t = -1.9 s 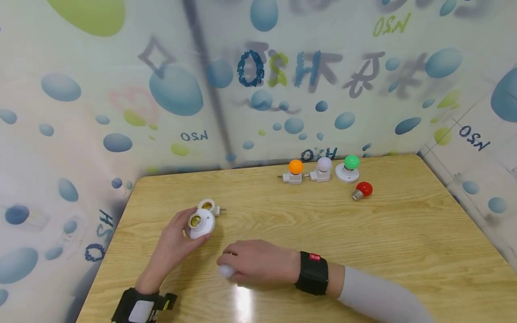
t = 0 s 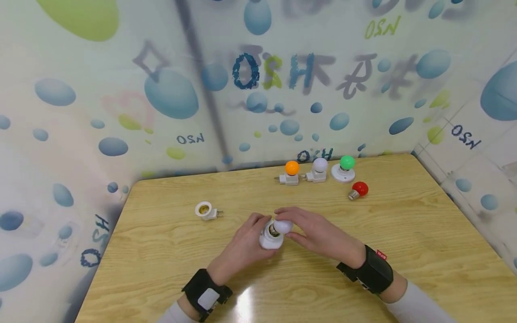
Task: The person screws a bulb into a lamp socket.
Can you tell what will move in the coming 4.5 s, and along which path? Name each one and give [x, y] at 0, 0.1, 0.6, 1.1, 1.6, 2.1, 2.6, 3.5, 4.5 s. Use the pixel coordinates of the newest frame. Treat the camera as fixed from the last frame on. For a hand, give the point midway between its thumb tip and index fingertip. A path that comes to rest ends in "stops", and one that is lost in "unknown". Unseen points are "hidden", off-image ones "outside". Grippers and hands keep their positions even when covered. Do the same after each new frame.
white round-base lamp socket: [271, 238] [270, 237] [269, 230] [269, 227] stops
white light bulb: [282, 227] [281, 227] [284, 224] [285, 219] [284, 216] [286, 219] [287, 219] [284, 218] [280, 216]
right hand: [277, 229] [277, 229] [278, 226] [279, 226] [279, 218] [280, 222] [281, 223] [280, 221] [283, 218]

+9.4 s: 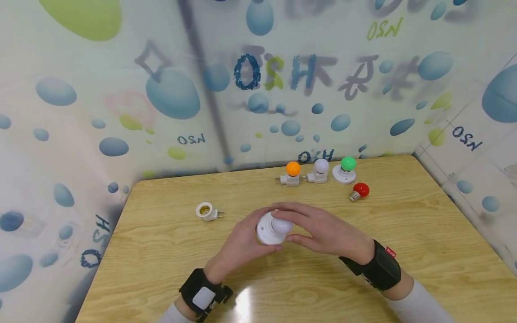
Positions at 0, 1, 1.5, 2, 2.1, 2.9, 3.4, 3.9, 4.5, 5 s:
white round-base lamp socket: [270, 230] [270, 226] [274, 234] [272, 229] [273, 229] [269, 220] [265, 201] [260, 187] stops
white light bulb: [281, 225] [280, 217] [281, 220] [282, 216] [281, 215] [276, 208] [272, 187] [263, 175] [257, 175] [256, 176]
left hand: [273, 227] [272, 225] [276, 231] [275, 228] [275, 227] [269, 219] [245, 214] [228, 217] [224, 220] [222, 221]
right hand: [276, 229] [273, 220] [277, 223] [277, 219] [276, 217] [271, 210] [265, 189] [255, 175] [250, 175] [248, 175]

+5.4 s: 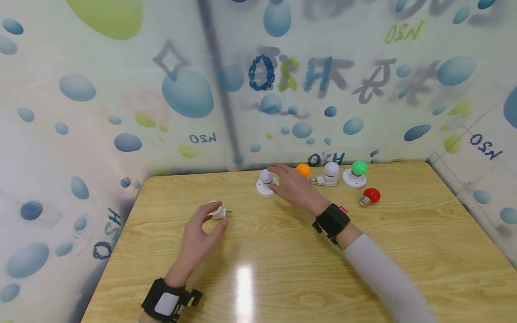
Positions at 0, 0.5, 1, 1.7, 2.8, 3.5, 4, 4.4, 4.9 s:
white plug-in lamp socket: [217, 212] [217, 212] [217, 212] [216, 211] [228, 212] [233, 217] [242, 218] [256, 220] [270, 222]
red light bulb: [371, 196] [371, 196] [371, 196] [371, 196] [370, 196] [372, 196] [368, 193] [350, 200] [322, 211]
left hand: [219, 213] [212, 207] [209, 208] [213, 209] [224, 213] [230, 219] [239, 221] [254, 224] [268, 226]
right hand: [264, 178] [284, 190] [303, 199] [324, 202] [366, 187] [366, 196] [362, 196] [344, 203] [315, 214]

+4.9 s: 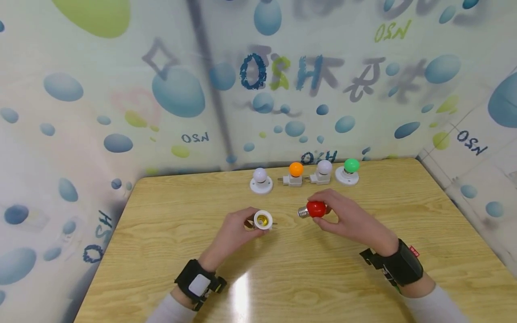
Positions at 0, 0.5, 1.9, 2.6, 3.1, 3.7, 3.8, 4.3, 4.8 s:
white plug-in lamp socket: [263, 221] [273, 223] stops
red light bulb: [315, 209] [295, 216] [289, 222] [287, 222] [289, 221] [289, 219] stops
left hand: [262, 225] [272, 226] [276, 229] stops
right hand: [308, 212] [288, 220] [281, 226] [282, 226] [284, 226] [285, 224] [285, 224] [285, 225] [283, 221]

